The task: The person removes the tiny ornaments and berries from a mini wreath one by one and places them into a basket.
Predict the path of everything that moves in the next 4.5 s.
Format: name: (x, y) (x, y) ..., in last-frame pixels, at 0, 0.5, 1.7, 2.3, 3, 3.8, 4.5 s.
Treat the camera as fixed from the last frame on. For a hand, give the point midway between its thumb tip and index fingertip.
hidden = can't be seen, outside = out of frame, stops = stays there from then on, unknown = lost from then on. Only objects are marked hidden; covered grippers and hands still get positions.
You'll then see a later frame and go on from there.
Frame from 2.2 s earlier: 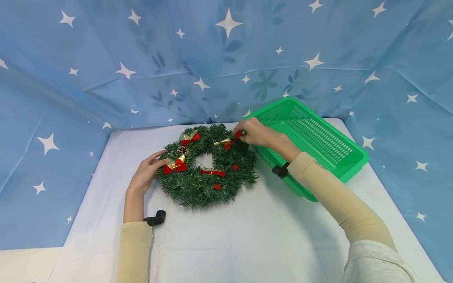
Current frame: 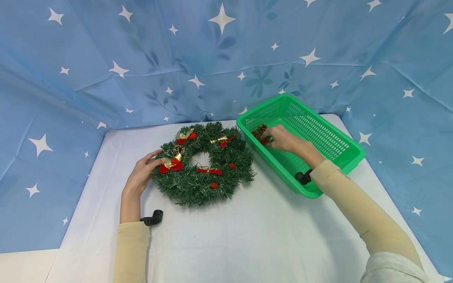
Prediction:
right hand: (267, 143) (270, 146) (271, 146) (266, 142) (260, 132) (242, 130) (231, 130)

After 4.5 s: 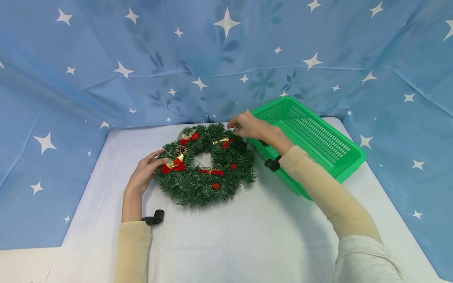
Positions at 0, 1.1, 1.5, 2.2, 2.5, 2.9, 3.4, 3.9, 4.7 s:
small red berry: (195, 135) (195, 135) (195, 135) (194, 136) (195, 136) (195, 136) (199, 134) (208, 132) (221, 131)
right hand: (234, 131) (210, 133) (202, 134) (196, 136) (196, 137) (197, 136) (201, 134) (209, 134) (223, 132)

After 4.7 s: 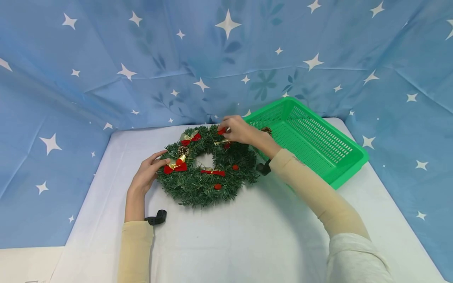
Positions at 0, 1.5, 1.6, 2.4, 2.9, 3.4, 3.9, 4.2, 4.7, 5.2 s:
small red berry: (222, 131) (259, 130) (260, 131) (267, 140) (271, 145) (272, 148) hidden hidden hidden (273, 152)
right hand: (224, 133) (261, 132) (263, 133) (270, 142) (272, 148) (274, 150) (274, 151) (274, 151) (274, 151) (275, 145)

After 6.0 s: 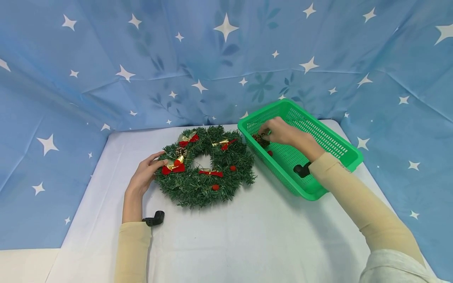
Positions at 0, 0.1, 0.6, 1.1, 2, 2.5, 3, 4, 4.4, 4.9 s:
right hand: (265, 136) (263, 136) (254, 135) (242, 136) (223, 141) (214, 143) (202, 146) (184, 152) stops

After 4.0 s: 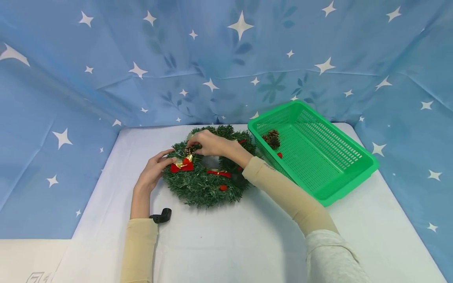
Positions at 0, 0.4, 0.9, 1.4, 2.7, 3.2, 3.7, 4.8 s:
small pine cone: (190, 150) (191, 150) (191, 150) (194, 148) (210, 141) (222, 138) (230, 136) (252, 131)
right hand: (193, 151) (191, 152) (191, 153) (192, 152) (209, 143) (222, 140) (230, 139) (252, 132)

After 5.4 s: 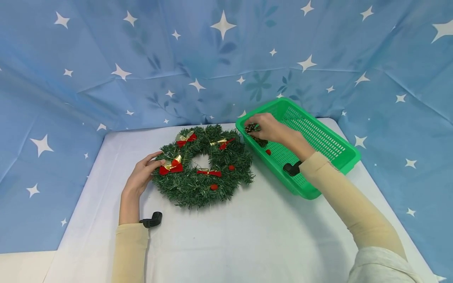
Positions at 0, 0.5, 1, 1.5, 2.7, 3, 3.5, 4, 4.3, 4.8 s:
small pine cone: (251, 128) (260, 135) (266, 140) (266, 144) stops
right hand: (251, 130) (261, 135) (267, 143) (268, 145) (264, 140) (262, 139) (258, 141) (250, 147) (247, 151) (241, 160)

